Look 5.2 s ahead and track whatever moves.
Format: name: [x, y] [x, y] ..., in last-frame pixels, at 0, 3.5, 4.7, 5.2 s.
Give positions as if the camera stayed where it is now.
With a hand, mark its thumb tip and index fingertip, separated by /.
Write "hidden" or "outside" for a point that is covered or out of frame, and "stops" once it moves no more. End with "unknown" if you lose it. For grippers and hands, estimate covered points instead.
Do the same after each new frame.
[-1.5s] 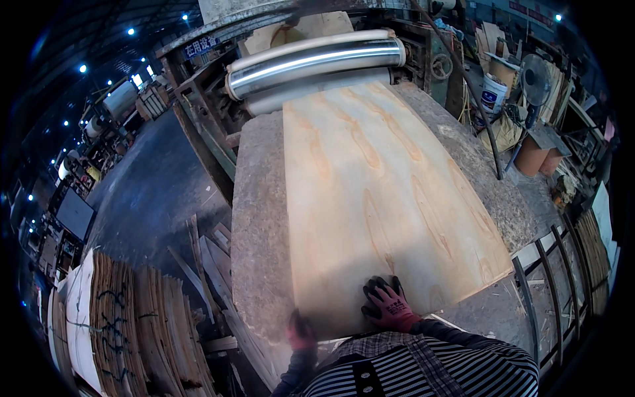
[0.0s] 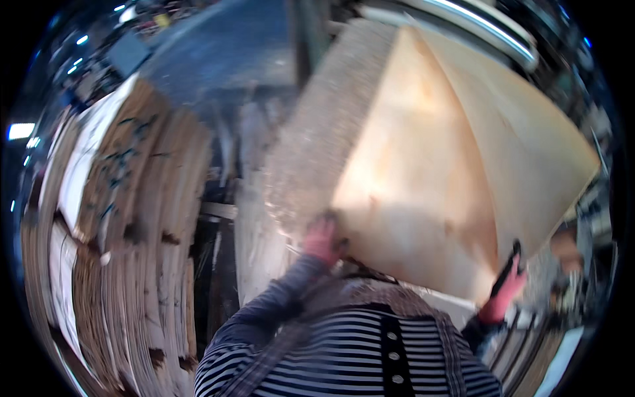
large pale veneer sheet with oval orange grain: [466, 159] [456, 143] stops
right hand: [516, 254]/[517, 249] [402, 269]/[411, 248] [403, 268]/[412, 248] [410, 278]/[418, 255]

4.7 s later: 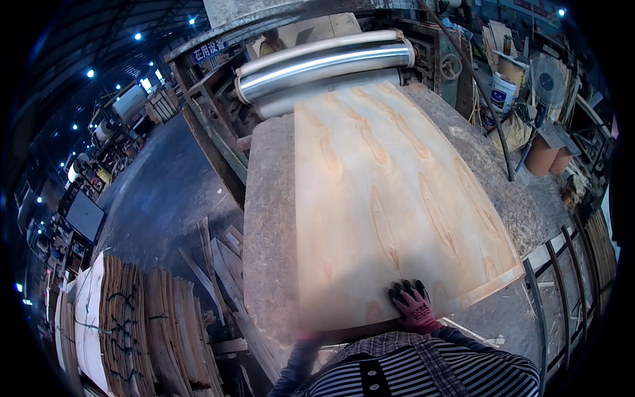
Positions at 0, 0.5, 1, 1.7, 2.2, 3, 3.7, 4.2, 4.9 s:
long veneer strip: hidden hidden hidden [310, 86] [334, 100] [344, 249] [404, 280] [346, 132] [228, 209]
narrow veneer sliver: hidden hidden hidden hidden hidden hidden hidden [453, 229] [479, 164]
right hand: [397, 319]/[394, 300] [408, 323]/[402, 302] [325, 286]/[328, 259] [299, 261]/[310, 245] [296, 261]/[304, 250] [320, 385]/[332, 369] [431, 353]/[439, 334] [501, 279]/[500, 264] [583, 245]/[579, 240]

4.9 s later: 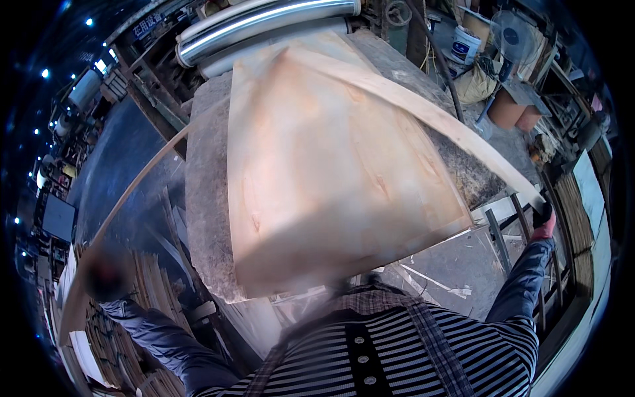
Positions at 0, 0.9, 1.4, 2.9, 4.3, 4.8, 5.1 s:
long veneer strip: [144, 174] [293, 140] [277, 140] [252, 123] [307, 95] [255, 115] [295, 99]
narrow veneer sliver: [422, 107] [338, 121] [324, 79] hidden hidden hidden hidden
left hand: [87, 263]/[96, 258] [261, 188]/[271, 179] [253, 227]/[260, 224] [229, 166]/[233, 172] [341, 132]/[345, 146] [234, 164]/[237, 164] [315, 150]/[318, 148]
right hand: [548, 202]/[543, 196] [383, 212]/[381, 198] [352, 123]/[358, 117] [320, 235]/[317, 222] [324, 235]/[321, 218] stops

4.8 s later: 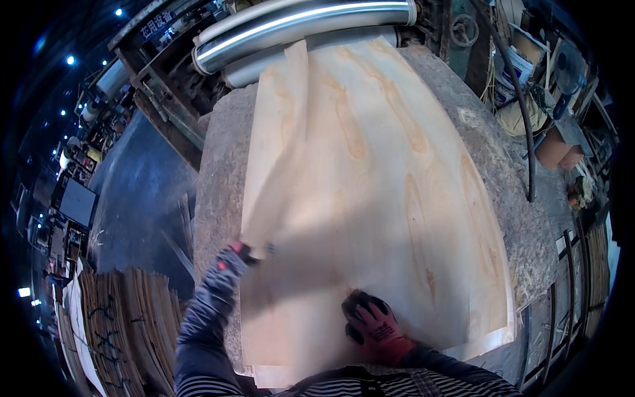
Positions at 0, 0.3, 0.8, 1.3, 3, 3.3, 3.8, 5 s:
long veneer strip: [288, 159] [344, 148] [355, 167] [285, 151] [258, 136] [257, 131] [227, 138] [327, 146]
left hand: [255, 228]/[261, 222] [364, 231]/[368, 222] [341, 289]/[350, 289] [240, 226]/[235, 225] [188, 199]/[191, 200] [184, 177]/[189, 176] [168, 215]/[174, 211] [358, 201]/[359, 205]
right hand: [351, 336]/[350, 315] [355, 336]/[353, 315] [352, 337]/[351, 322] [353, 334]/[352, 312] [355, 339]/[354, 324] [354, 338]/[354, 321] [356, 341]/[354, 319] [377, 202]/[373, 205]

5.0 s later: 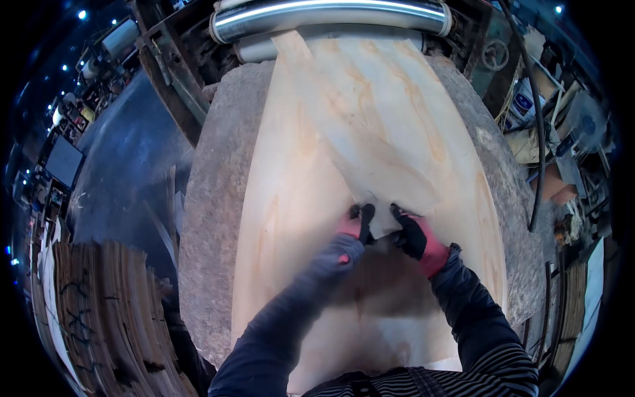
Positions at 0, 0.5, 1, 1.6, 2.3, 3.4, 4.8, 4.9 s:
long veneer strip: [347, 139] [447, 124] [396, 143] [366, 155] [377, 157] [178, 248] [164, 280] [164, 280]
left hand: [370, 204]/[367, 207] [279, 276]/[247, 249] [269, 286]/[236, 261] [267, 286]/[236, 262] [272, 282]/[241, 261] [136, 277]/[131, 258] [150, 298]/[136, 302] [133, 303]/[121, 299]
right hand: [395, 209]/[389, 210] [508, 247]/[522, 215] [426, 233]/[424, 225] [356, 252]/[352, 233] [396, 249]/[382, 252] [301, 360]/[301, 337] [289, 389]/[271, 371] [348, 375]/[352, 357]

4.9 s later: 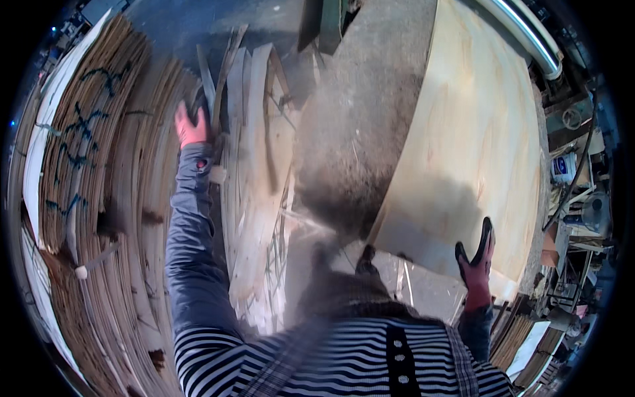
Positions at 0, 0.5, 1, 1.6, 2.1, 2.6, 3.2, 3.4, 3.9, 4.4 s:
large pale veneer sheet with oval orange grain: [471, 144] [478, 139] [505, 102] [531, 63] hidden hidden hidden hidden hidden hidden
large whitish veneer sheet: hidden [501, 283] [501, 283] [501, 283] [511, 178] [538, 135] [567, 81] [567, 81] hidden hidden
brown veneer sheet with white streaks: hidden hidden hidden hidden [462, 176] [462, 176] [462, 176] [535, 157] [531, 174] [540, 105]
left hand: [201, 109]/[182, 101] [412, 183]/[394, 145] [386, 198]/[380, 163] [383, 207]/[381, 178] [473, 248]/[469, 194] [371, 229]/[364, 200] [392, 212]/[379, 188] [416, 210]/[416, 197] [391, 212]/[387, 187] [377, 219]/[363, 198]
right hand: [462, 247]/[487, 222] [443, 253]/[470, 228] [487, 211]/[496, 187] [469, 216]/[483, 192] [454, 283]/[480, 269] [469, 236]/[481, 212] [464, 183]/[478, 163] [442, 266]/[461, 242] [468, 306]/[483, 289] [483, 168]/[492, 157]

